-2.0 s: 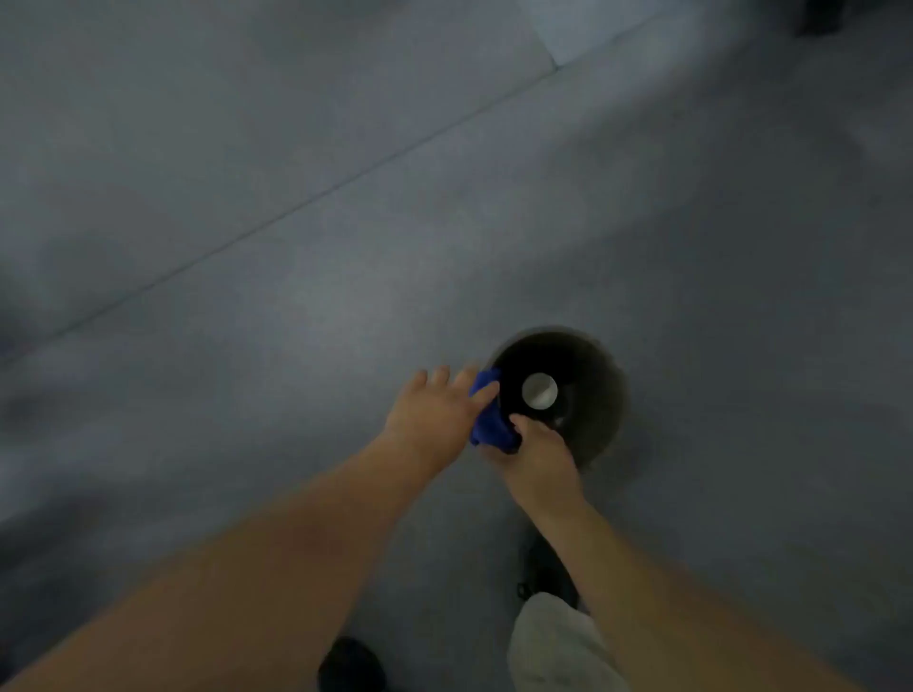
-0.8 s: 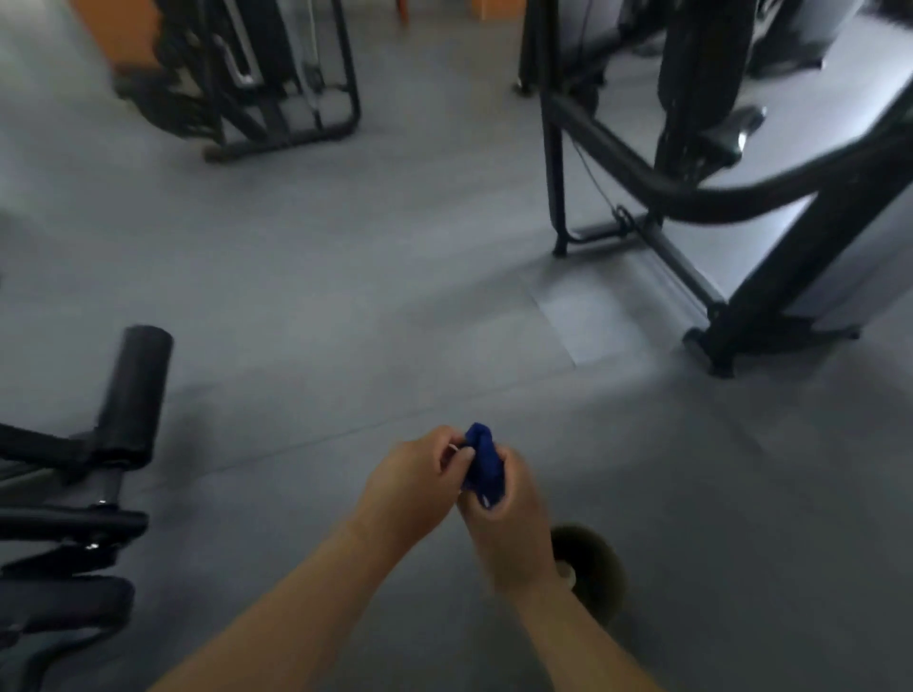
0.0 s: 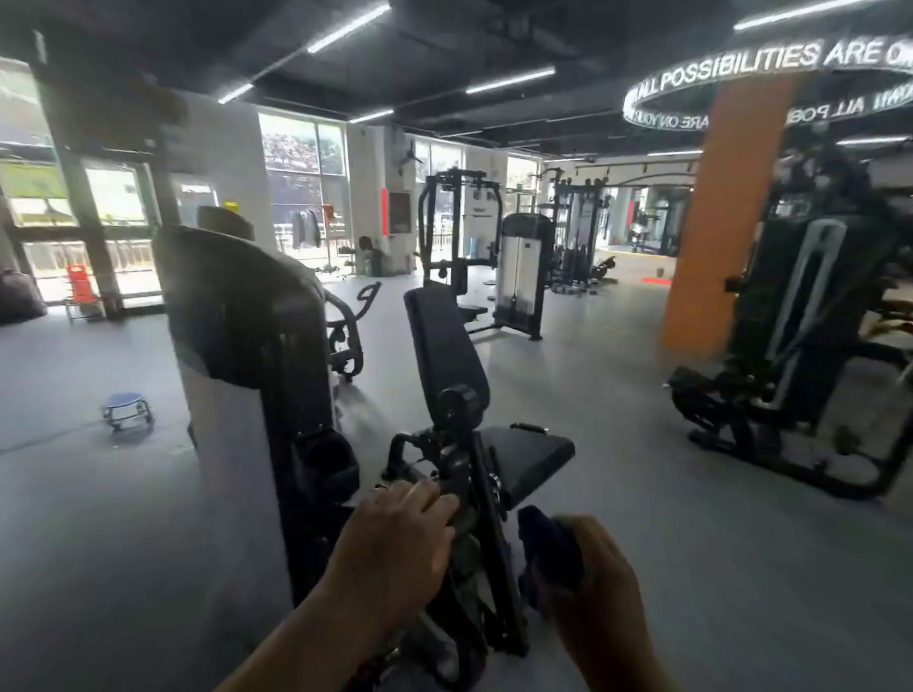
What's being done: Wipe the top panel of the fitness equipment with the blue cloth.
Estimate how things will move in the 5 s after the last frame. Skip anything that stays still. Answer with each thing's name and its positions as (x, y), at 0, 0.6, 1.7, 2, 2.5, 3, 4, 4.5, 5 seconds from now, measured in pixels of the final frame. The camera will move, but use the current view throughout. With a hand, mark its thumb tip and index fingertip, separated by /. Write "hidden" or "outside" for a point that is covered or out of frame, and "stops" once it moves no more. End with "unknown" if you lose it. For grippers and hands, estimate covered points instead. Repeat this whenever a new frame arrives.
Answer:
blue cloth: (548, 549) (200, 403) (257, 266) (232, 250) (227, 248) (212, 245) (184, 232) (169, 227) (167, 227)
left hand: (451, 533)/(452, 510) (121, 380)/(138, 351) (220, 270)/(228, 245) (202, 265)/(215, 242) (190, 263)/(210, 241) (188, 258)/(209, 240) (156, 246)/(173, 230) (144, 241)/(167, 227) (142, 242)/(168, 227)
right hand: (527, 545)/(546, 546) (184, 422)/(183, 398) (253, 268)/(260, 254) (228, 258)/(238, 241) (223, 247)/(233, 237) (205, 244)/(224, 232) (176, 236)/(192, 225) (164, 226)/(176, 216) (160, 230)/(173, 218)

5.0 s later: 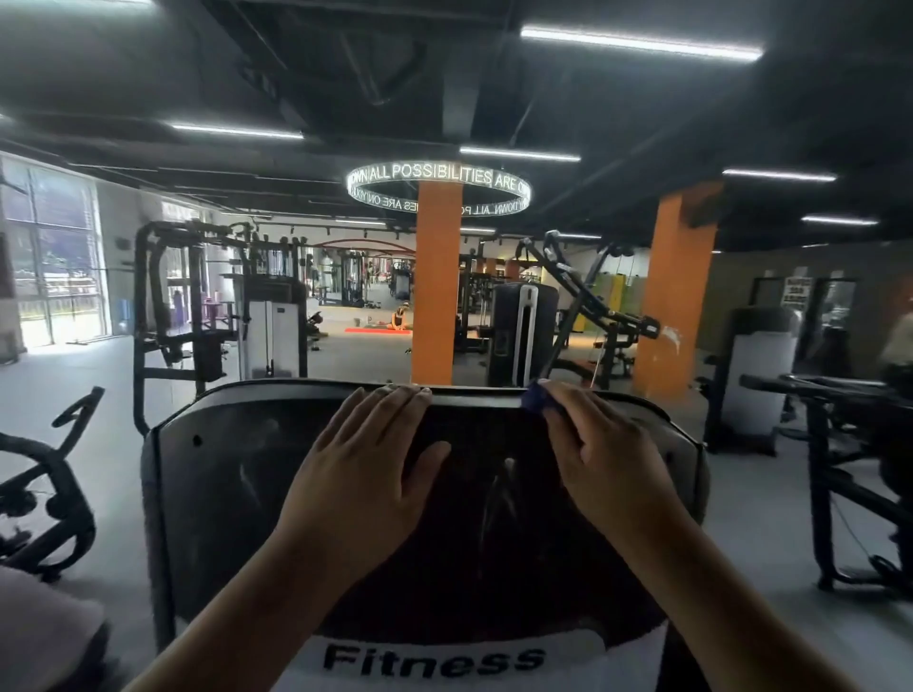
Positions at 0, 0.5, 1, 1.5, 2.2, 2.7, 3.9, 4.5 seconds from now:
blue cloth: (538, 398) (543, 395) (593, 401) (642, 408) (670, 438) (682, 480) (608, 442) (590, 446)
left hand: (442, 447)/(421, 393) (445, 451)/(422, 393) (478, 450)/(460, 398) (584, 445)/(556, 390) (622, 448)/(580, 398) (619, 446)/(584, 395) (594, 456)/(555, 391) (511, 462)/(466, 388)
right hand: (547, 409)/(542, 378) (556, 413)/(548, 382) (605, 418)/(596, 387) (652, 421)/(640, 395) (677, 466)/(675, 421) (680, 500)/(682, 452) (618, 457)/(607, 416) (597, 464)/(585, 419)

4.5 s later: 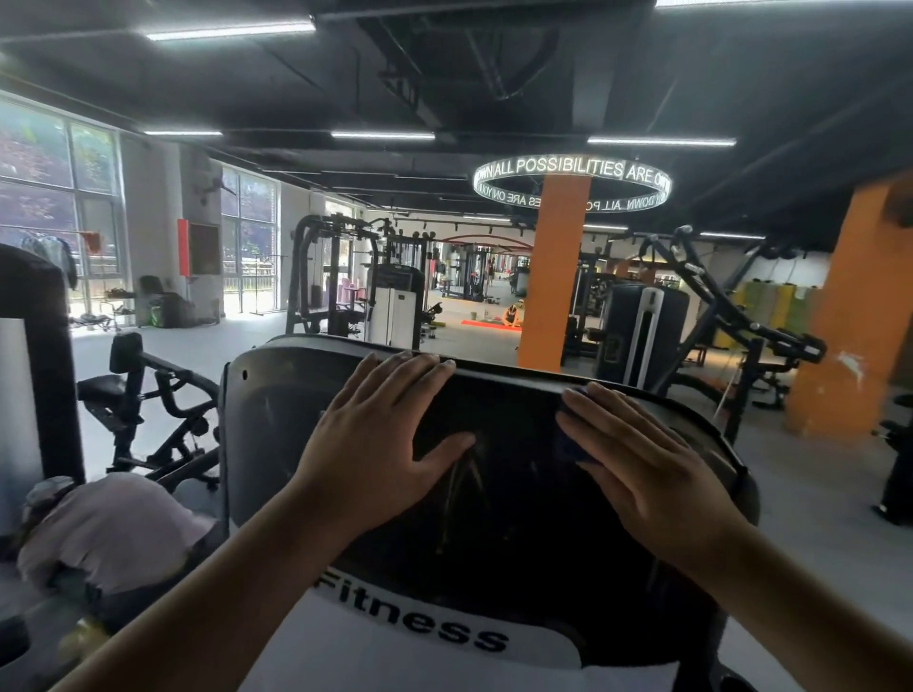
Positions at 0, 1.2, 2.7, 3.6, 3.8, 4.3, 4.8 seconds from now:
blue cloth: (573, 435) (452, 413) (331, 352) (349, 341) (301, 350) (279, 336) (287, 332)
left hand: (468, 431)/(444, 355) (425, 428)/(416, 363) (300, 398)/(296, 343) (303, 397)/(294, 338) (302, 398)/(293, 338) (252, 388)/(259, 336) (247, 384)/(259, 339)
right hand: (582, 458)/(568, 405) (474, 432)/(447, 381) (337, 362)/(342, 325) (353, 347)/(363, 320) (303, 356)/(314, 323) (276, 347)/(301, 326) (283, 341)/(308, 321)

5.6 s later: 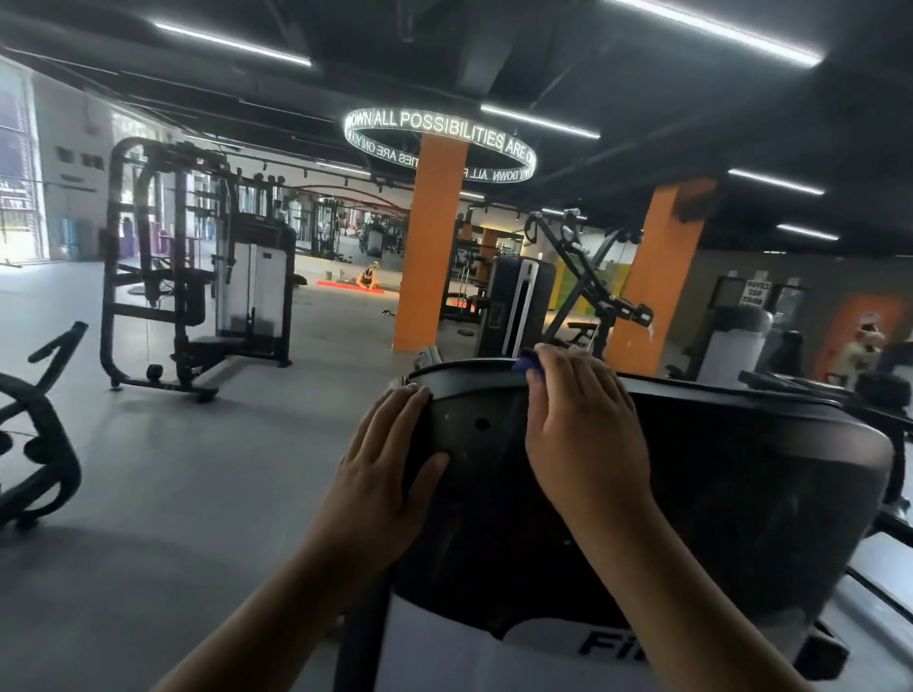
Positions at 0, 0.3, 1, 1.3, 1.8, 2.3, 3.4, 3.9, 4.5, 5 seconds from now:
blue cloth: (529, 365) (464, 381) (420, 414) (403, 410) (450, 386) (477, 375) (451, 445) (441, 467) (508, 413) (545, 412)
left hand: (440, 455)/(416, 388) (439, 455)/(414, 390) (414, 482)/(383, 413) (413, 482)/(386, 413) (413, 484)/(378, 413) (414, 486)/(381, 407) (390, 456)/(407, 395) (390, 458)/(423, 404) (419, 452)/(451, 398) (474, 442)/(503, 385)
right hand: (538, 375)/(551, 349) (481, 396)/(483, 356) (450, 442)/(419, 392) (423, 456)/(394, 408) (470, 404)/(465, 362) (488, 380)/(492, 355) (482, 476)/(444, 429) (462, 507)/(423, 468) (528, 444)/(530, 386) (556, 454)/(555, 393)

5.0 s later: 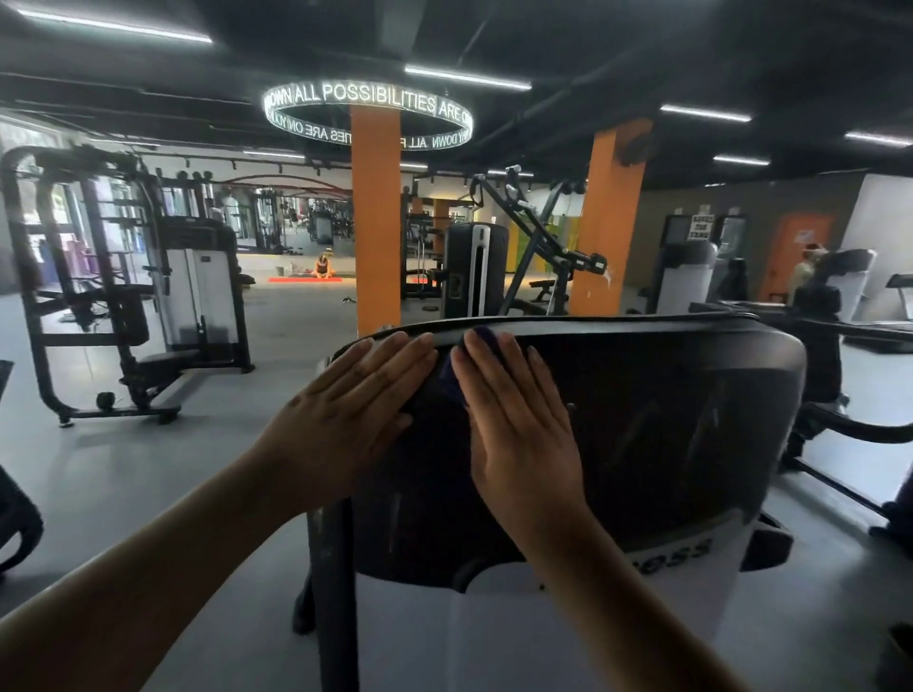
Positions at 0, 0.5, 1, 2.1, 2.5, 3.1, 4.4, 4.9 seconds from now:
blue cloth: (464, 368) (553, 359) (616, 354) (724, 355) (720, 362) (813, 358) (805, 395) (806, 406)
left hand: (400, 410)/(420, 348) (447, 407)/(472, 347) (462, 411)/(484, 352) (676, 397)/(693, 345) (680, 396)/(696, 345) (760, 394)/(781, 343) (774, 399)/(795, 354) (771, 398)/(794, 354)
right hand: (483, 408)/(469, 347) (580, 396)/(584, 332) (625, 391)/(647, 333) (734, 380)/(744, 333) (726, 390)/(740, 340) (819, 375)/(824, 343) (806, 413)/(817, 380) (803, 420)/(817, 388)

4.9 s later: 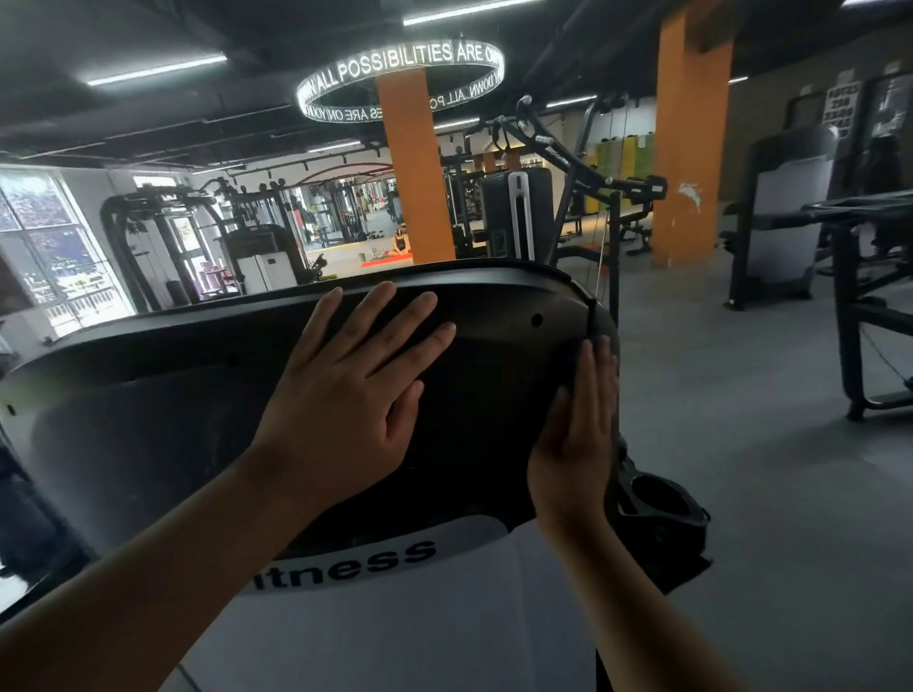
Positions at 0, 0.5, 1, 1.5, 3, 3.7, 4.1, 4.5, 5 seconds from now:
blue cloth: (571, 371) (495, 374) (493, 353) (392, 374) (328, 376) (261, 404) (237, 418) (196, 438) (120, 459)
left hand: (415, 377)/(442, 315) (408, 383)/(433, 313) (268, 391)/(290, 326) (267, 394)/(285, 330) (209, 420)/(213, 353) (135, 432)/(125, 362) (122, 446)/(105, 372) (100, 467)/(75, 387) (68, 488)/(21, 390)
right hand: (564, 389)/(589, 344) (499, 396)/(508, 345) (490, 384)/(512, 334) (388, 405)/(406, 352) (328, 410)/(334, 352) (316, 420)/(237, 391) (302, 447)/(206, 417) (265, 456)/(166, 431) (181, 477)/(81, 455)

